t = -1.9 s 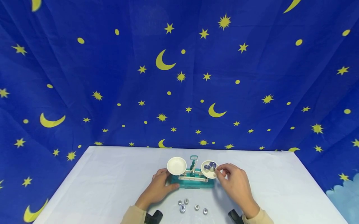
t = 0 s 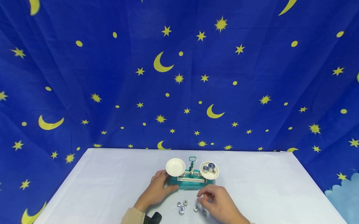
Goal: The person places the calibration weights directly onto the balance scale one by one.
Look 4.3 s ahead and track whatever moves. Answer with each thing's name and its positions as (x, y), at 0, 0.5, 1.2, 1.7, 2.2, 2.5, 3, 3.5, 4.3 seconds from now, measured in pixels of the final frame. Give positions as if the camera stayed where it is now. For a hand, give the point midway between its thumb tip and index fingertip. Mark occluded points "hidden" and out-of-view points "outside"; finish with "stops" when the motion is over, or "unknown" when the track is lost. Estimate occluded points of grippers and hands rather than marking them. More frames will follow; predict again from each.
right hand: (196, 199) (194, 204) (192, 208) (193, 211) (193, 211) (194, 210) (193, 208) (193, 207) (195, 202)

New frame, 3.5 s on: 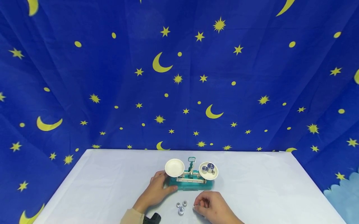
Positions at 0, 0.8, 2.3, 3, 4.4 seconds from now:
small silver calibration weight: (195, 207) (196, 202) (199, 194) (202, 189) (207, 179)
right hand: (192, 208) (194, 202) (198, 196) (200, 191) (207, 179)

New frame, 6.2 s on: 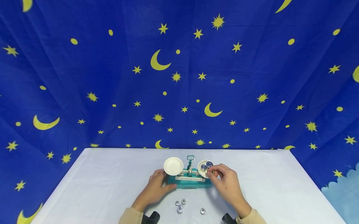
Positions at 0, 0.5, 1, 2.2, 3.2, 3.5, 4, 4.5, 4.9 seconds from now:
right hand: (206, 173) (206, 173) (205, 172) (203, 178) (200, 198) (200, 202) (200, 208) (201, 212) (202, 213)

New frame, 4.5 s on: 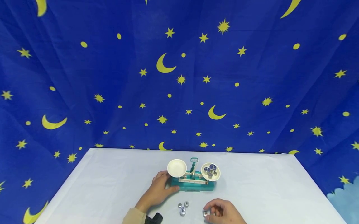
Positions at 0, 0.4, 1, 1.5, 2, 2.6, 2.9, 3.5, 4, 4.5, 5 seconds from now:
small silver calibration weight: (205, 213) (205, 213) (205, 214) (205, 214) (205, 214) (205, 214) (205, 213) (206, 209) (205, 204) (203, 200) (199, 195)
right hand: (204, 215) (205, 215) (205, 215) (204, 215) (205, 215) (205, 213) (205, 212) (206, 210) (204, 205) (202, 200) (198, 196)

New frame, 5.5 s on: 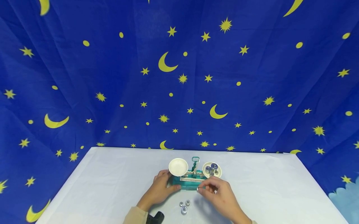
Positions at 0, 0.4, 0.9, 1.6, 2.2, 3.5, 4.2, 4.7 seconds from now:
small silver calibration weight: (198, 189) (194, 185) (191, 181) (183, 174) (178, 173) (174, 165) stops
right hand: (197, 190) (193, 185) (190, 182) (182, 175) (177, 172) (170, 164) stops

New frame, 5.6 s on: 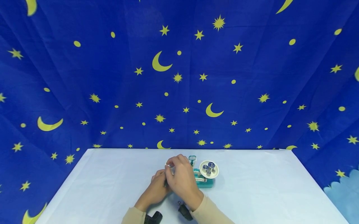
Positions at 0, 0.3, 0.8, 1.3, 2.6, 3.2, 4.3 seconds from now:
right hand: (166, 166) (166, 171) (172, 178) (176, 185) (181, 194) (182, 199) (184, 202)

